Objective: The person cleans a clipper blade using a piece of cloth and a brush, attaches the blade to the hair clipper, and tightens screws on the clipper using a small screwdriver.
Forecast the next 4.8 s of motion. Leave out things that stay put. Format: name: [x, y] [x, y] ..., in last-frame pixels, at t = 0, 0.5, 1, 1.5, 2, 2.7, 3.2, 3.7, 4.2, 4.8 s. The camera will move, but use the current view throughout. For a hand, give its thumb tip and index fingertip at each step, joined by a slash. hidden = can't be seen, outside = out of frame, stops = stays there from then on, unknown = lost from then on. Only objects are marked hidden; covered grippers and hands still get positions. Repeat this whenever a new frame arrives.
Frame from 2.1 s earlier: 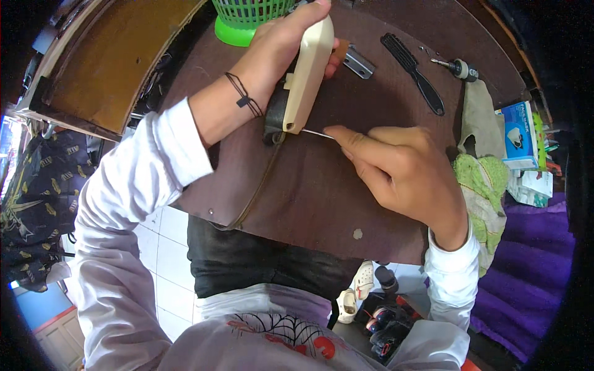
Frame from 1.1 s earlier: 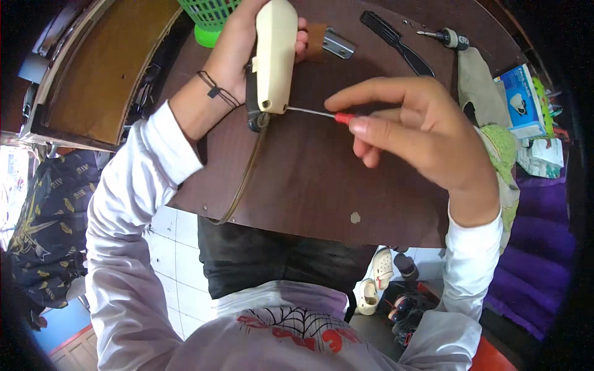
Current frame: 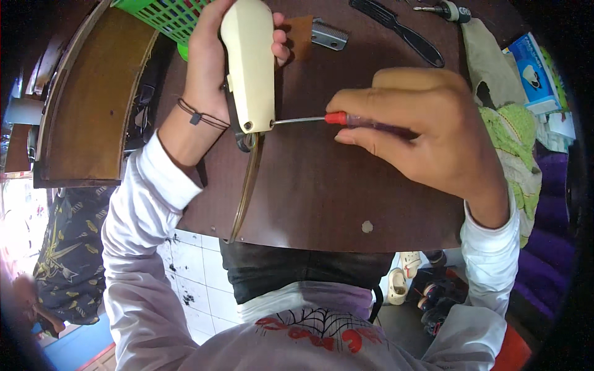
screwdriver with clear and red handle: [349, 119] [356, 92] [359, 89] [364, 83] [361, 78] [360, 65] [364, 90] [360, 66] [359, 67] [357, 73]
left hand: outside/[231, 11] outside/[266, 7] outside/[269, 9] outside/[269, 6] [219, 3]/[269, 9] outside/[265, 16] outside/[267, 15] outside/[265, 14] stops
right hand: [352, 138]/[345, 112] [365, 113]/[376, 82] [392, 111]/[399, 48] [360, 103]/[371, 6] [377, 68]/[390, 19] [365, 45]/outside [393, 92]/[387, 36] [390, 86]/[402, 10] [395, 68]/[388, 13] [381, 56]/[379, 6]

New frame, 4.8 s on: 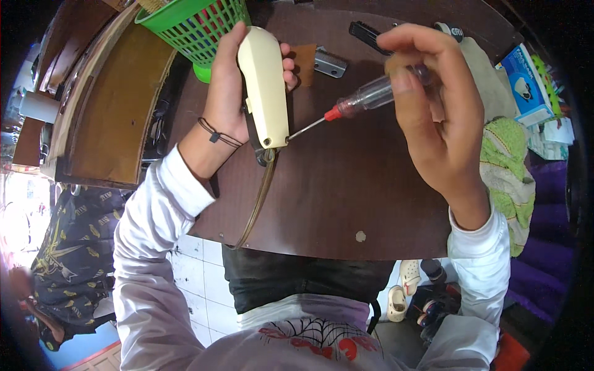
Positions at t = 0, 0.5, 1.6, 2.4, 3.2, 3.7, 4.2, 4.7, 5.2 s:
cream and black hair clipper: [264, 87] [264, 88] [262, 84] [264, 84] [270, 83] [267, 86] [272, 84] stops
screwdriver with clear and red handle: [352, 106] [354, 104] hidden [369, 88] [372, 87] [370, 83] [424, 74] [456, 72] [475, 71]
right hand: [372, 91]/[371, 48] [381, 101]/[377, 27] [301, 154]/[304, 136] [300, 151]/[307, 141] [305, 153]/[306, 141] [304, 148]/[305, 136] [318, 142]/[318, 132] [430, 24]/[430, 22] [419, 25]/[416, 20]

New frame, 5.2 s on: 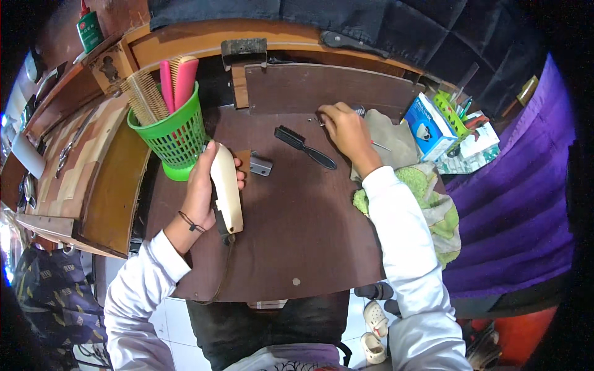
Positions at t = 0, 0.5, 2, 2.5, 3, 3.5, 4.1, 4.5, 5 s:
screwdriver with clear and red handle: [372, 143] [322, 116] [253, 233] [256, 236] [254, 235] [259, 233] [245, 234] [241, 230] [233, 233]
left hand: [212, 146]/[230, 158] [197, 151]/[230, 158] [231, 164]/[239, 166] [230, 161]/[236, 166] [230, 161]/[234, 167] [226, 157]/[230, 166] [223, 157]/[229, 166] stops
right hand: [326, 121]/[324, 117] [332, 98]/[326, 87] [273, 242]/[250, 233] [263, 242]/[248, 232] [257, 245]/[245, 239] [263, 238]/[245, 227] [257, 243]/[238, 233] [269, 238]/[239, 230] [270, 239]/[237, 229]

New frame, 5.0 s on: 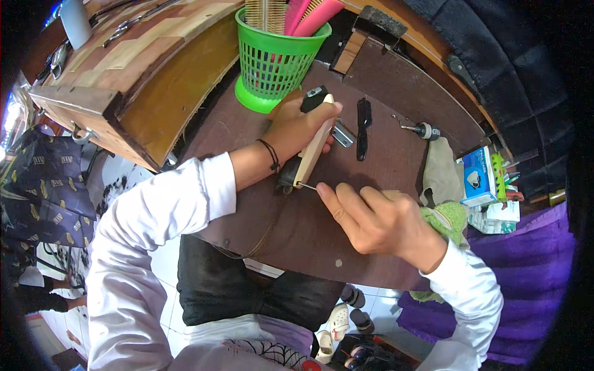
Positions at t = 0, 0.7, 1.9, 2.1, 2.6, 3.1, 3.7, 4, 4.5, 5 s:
screwdriver with clear and red handle: [322, 191] [349, 207] [352, 210] [350, 208] [348, 210] [335, 223] [348, 209] [346, 211] [340, 212] [336, 202]
right hand: [358, 214]/[332, 189] [380, 203]/[351, 193] [359, 216]/[356, 208] [359, 213]/[355, 205] [353, 224]/[353, 204] [344, 233]/[344, 215] [356, 227]/[358, 208] [355, 226]/[352, 204] [353, 209]/[339, 197] [336, 211]/[330, 196]

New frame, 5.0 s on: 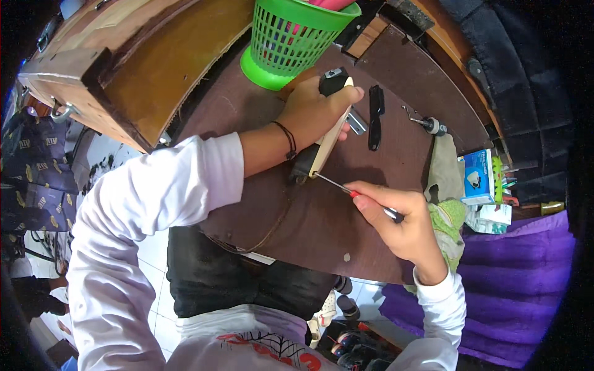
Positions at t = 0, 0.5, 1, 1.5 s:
screwdriver with clear and red handle: [358, 196] [365, 198] [370, 197] [374, 191]
right hand: [358, 205]/[351, 188] [380, 209]/[377, 196] [393, 203]/[394, 194] [406, 202]/[405, 191]

